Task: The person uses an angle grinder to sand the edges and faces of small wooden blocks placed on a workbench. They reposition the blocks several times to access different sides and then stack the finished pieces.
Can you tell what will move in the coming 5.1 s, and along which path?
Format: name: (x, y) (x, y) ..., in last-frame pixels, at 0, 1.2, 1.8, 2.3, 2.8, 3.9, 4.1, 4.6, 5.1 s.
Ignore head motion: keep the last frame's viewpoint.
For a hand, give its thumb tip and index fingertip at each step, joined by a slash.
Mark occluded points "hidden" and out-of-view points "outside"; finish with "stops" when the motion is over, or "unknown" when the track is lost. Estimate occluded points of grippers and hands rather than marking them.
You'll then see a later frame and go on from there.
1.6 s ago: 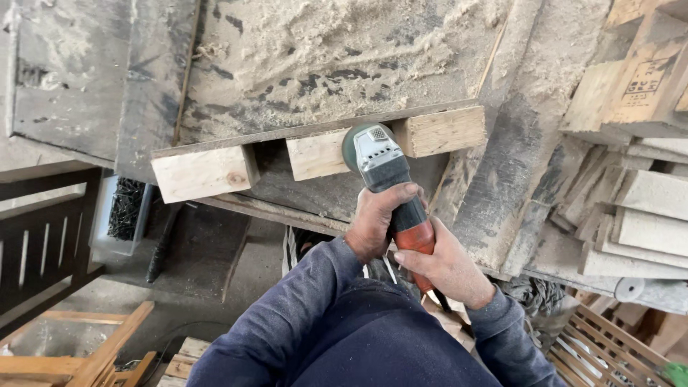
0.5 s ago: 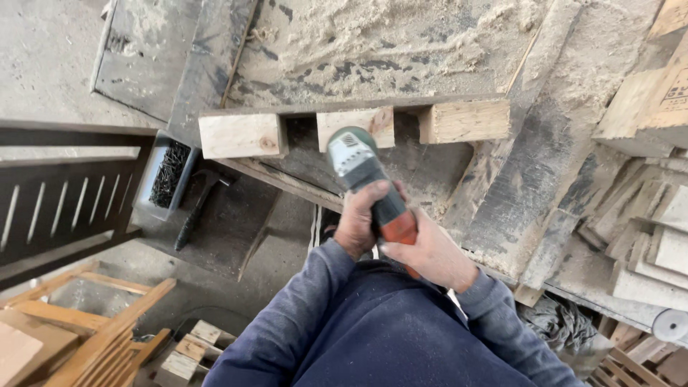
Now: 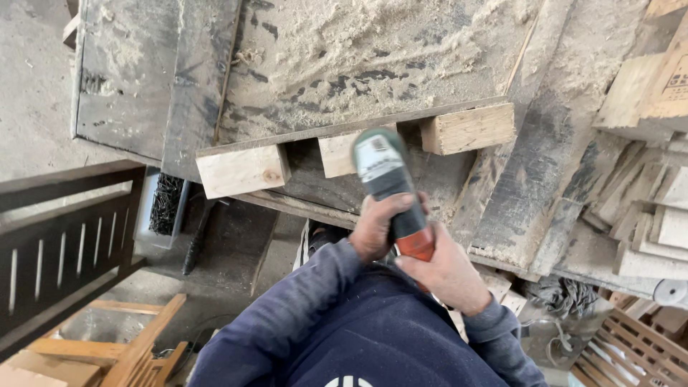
red and grey angle grinder: (391, 190) (451, 197) (503, 208) (513, 214) (537, 214) (526, 204) (551, 194) (485, 203) (530, 204)
left hand: (408, 201)/(411, 190) (475, 207)/(477, 204) (534, 222)/(523, 211) (546, 224)/(536, 216) (570, 229)/(560, 218) (564, 216)/(551, 206) (581, 206)/(570, 200) (520, 211)/(512, 202) (565, 213)/(555, 203)
right hand: (401, 262)/(417, 237) (455, 267)/(468, 239) (501, 278)/(508, 255) (514, 275)/(518, 252) (527, 274)/(533, 254) (520, 268)/(528, 247) (533, 259)/(544, 241) (495, 272)/(500, 241) (525, 266)/(534, 242)

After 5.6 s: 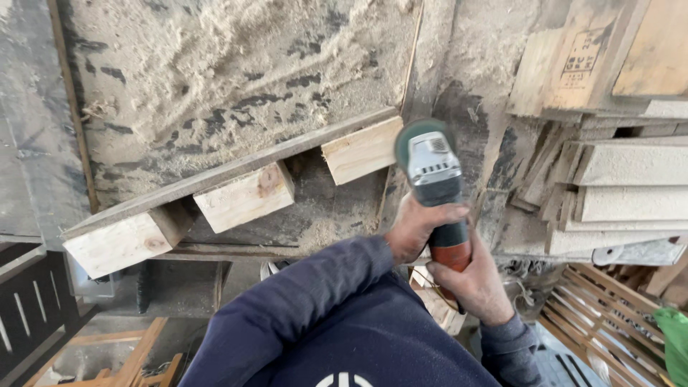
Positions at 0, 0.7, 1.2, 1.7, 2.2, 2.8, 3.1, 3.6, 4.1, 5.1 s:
red and grey angle grinder: (440, 193) (382, 201) (418, 194) (447, 191) (374, 199) (443, 192) (433, 201) (364, 209) (364, 222) (429, 206)
left hand: (462, 211)/(459, 194) (402, 213)/(403, 198) (441, 206)/(439, 189) (468, 204)/(466, 190) (396, 206)/(392, 190) (464, 204)/(463, 193) (456, 215)/(451, 200) (384, 220)/(389, 208) (385, 237)/(385, 224) (454, 221)/(448, 206)
right hand: (432, 269)/(448, 237) (393, 270)/(413, 239) (422, 263)/(435, 232) (441, 258)/(456, 236) (395, 274)/(407, 240) (439, 259)/(452, 232) (428, 272)/(443, 246) (385, 282)/(398, 251) (383, 296)/(395, 261) (431, 275)/(445, 247)

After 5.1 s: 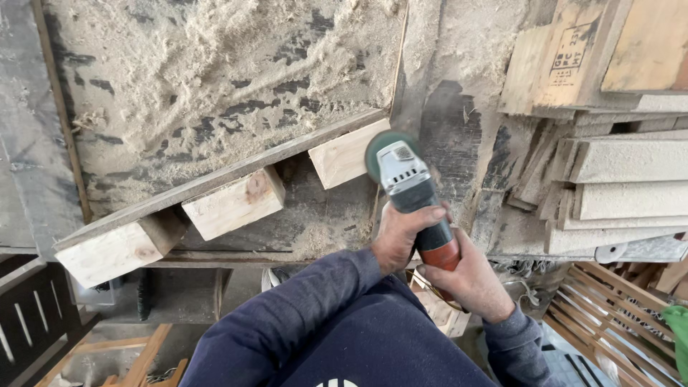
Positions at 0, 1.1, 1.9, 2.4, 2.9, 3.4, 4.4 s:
red and grey angle grinder: (417, 200) (347, 206) (370, 204) (335, 235) (391, 205) (326, 243) (371, 223)
left hand: (440, 213)/(435, 198) (364, 214)/(363, 207) (391, 218)/(384, 202) (354, 249)/(351, 236) (415, 216)/(409, 207) (346, 258)/(343, 242) (392, 254)/(388, 223)
right hand: (422, 270)/(437, 241) (361, 280)/(369, 247) (363, 279)/(376, 252) (338, 314)/(348, 279) (378, 273)/(385, 250) (328, 318)/(336, 277) (351, 260)/(362, 226)

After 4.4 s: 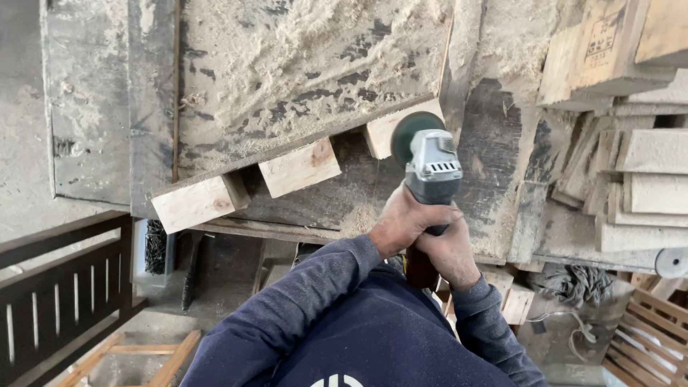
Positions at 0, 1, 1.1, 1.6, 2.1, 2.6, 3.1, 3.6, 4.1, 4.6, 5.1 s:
red and grey angle grinder: (432, 193) (440, 155) (437, 154) (420, 169) (407, 165) (403, 148) (407, 169) (418, 172) (423, 170) (417, 176) (422, 186)
wooden plank with three blocks: (299, 162) (299, 162) (299, 162) (294, 143) (219, 57) (253, 85) (271, 100) (294, 108) (301, 98) (308, 70) (298, 117)
left hand: (454, 215)/(447, 194) (385, 250)/(399, 210) (381, 244)/(388, 206) (311, 166)/(307, 95) (232, 42)/outside (255, 115)/(217, 102) (294, 133)/(284, 59) (305, 145)/(292, 69) (322, 133)/(296, 61) (325, 108)/(303, 36) (311, 163)/(303, 91)
right hand: (412, 229)/(421, 202) (432, 171)/(425, 162) (428, 168)/(420, 161) (398, 186)/(396, 174) (385, 181)/(390, 170) (382, 168)/(382, 160) (381, 181)/(392, 165) (392, 181)/(399, 172) (397, 186)/(404, 174) (392, 189)/(405, 177) (394, 201)/(407, 184)

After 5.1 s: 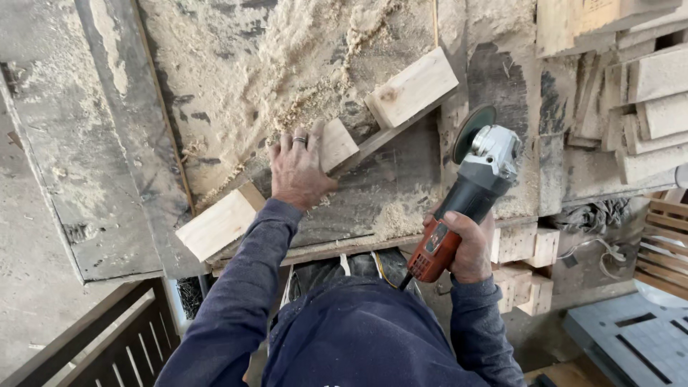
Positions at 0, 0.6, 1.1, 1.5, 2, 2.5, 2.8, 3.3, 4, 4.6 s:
red and grey angle grinder: (470, 198) (401, 208) (364, 170) (308, 285) (263, 297) (300, 270) (325, 255) (354, 240) (396, 220) (436, 199)
wooden plank with three blocks: (321, 153) (317, 171) stops
left hand: (339, 191)/(316, 123) (404, 284)/(377, 241) (388, 263)/(368, 235) (322, 302)/(317, 269) (277, 294)/(281, 277) (321, 272)/(321, 254) (345, 258)/(345, 241) (374, 243)/(371, 228) (418, 223)/(414, 209) (461, 207)/(456, 195)
right hand: (449, 220)/(450, 196) (392, 238)/(392, 199) (356, 194)/(354, 168) (314, 317)/(305, 271) (276, 323)/(267, 279) (319, 301)/(306, 253) (340, 285)/(329, 244) (369, 267)/(360, 228) (406, 248)/(399, 210) (446, 228)/(443, 193)

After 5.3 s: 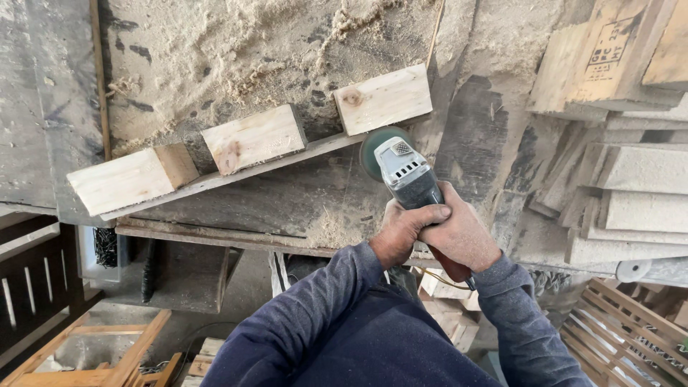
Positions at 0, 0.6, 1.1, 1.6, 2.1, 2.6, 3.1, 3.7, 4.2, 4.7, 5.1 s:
red and grey angle grinder: (421, 195) (458, 190) (489, 202) (444, 215) (420, 241) (411, 282) (345, 259) (302, 207) (333, 198) (327, 178) (355, 231)
wooden plank with three blocks: (255, 143) (255, 143) (255, 143) (255, 143) (255, 143) (276, 129) (267, 134) stops
left hand: (442, 212)/(441, 196) (481, 204)/(479, 191) (497, 208)/(488, 198) (369, 282)/(390, 241) (326, 288)/(356, 247) (283, 141)/(292, 87) (304, 267)/(301, 248) (319, 224)/(328, 215) (348, 216)/(357, 208) (347, 192)/(357, 186) (289, 205)/(288, 180)
right hand: (419, 228)/(427, 190) (456, 220)/(461, 182) (477, 219)/(486, 191) (438, 221)/(418, 212) (410, 249)/(403, 235) (394, 288)/(402, 271) (315, 279)/(344, 253) (289, 239)/(324, 197) (316, 226)/(361, 194) (316, 203)/(353, 172) (328, 243)/(353, 224)

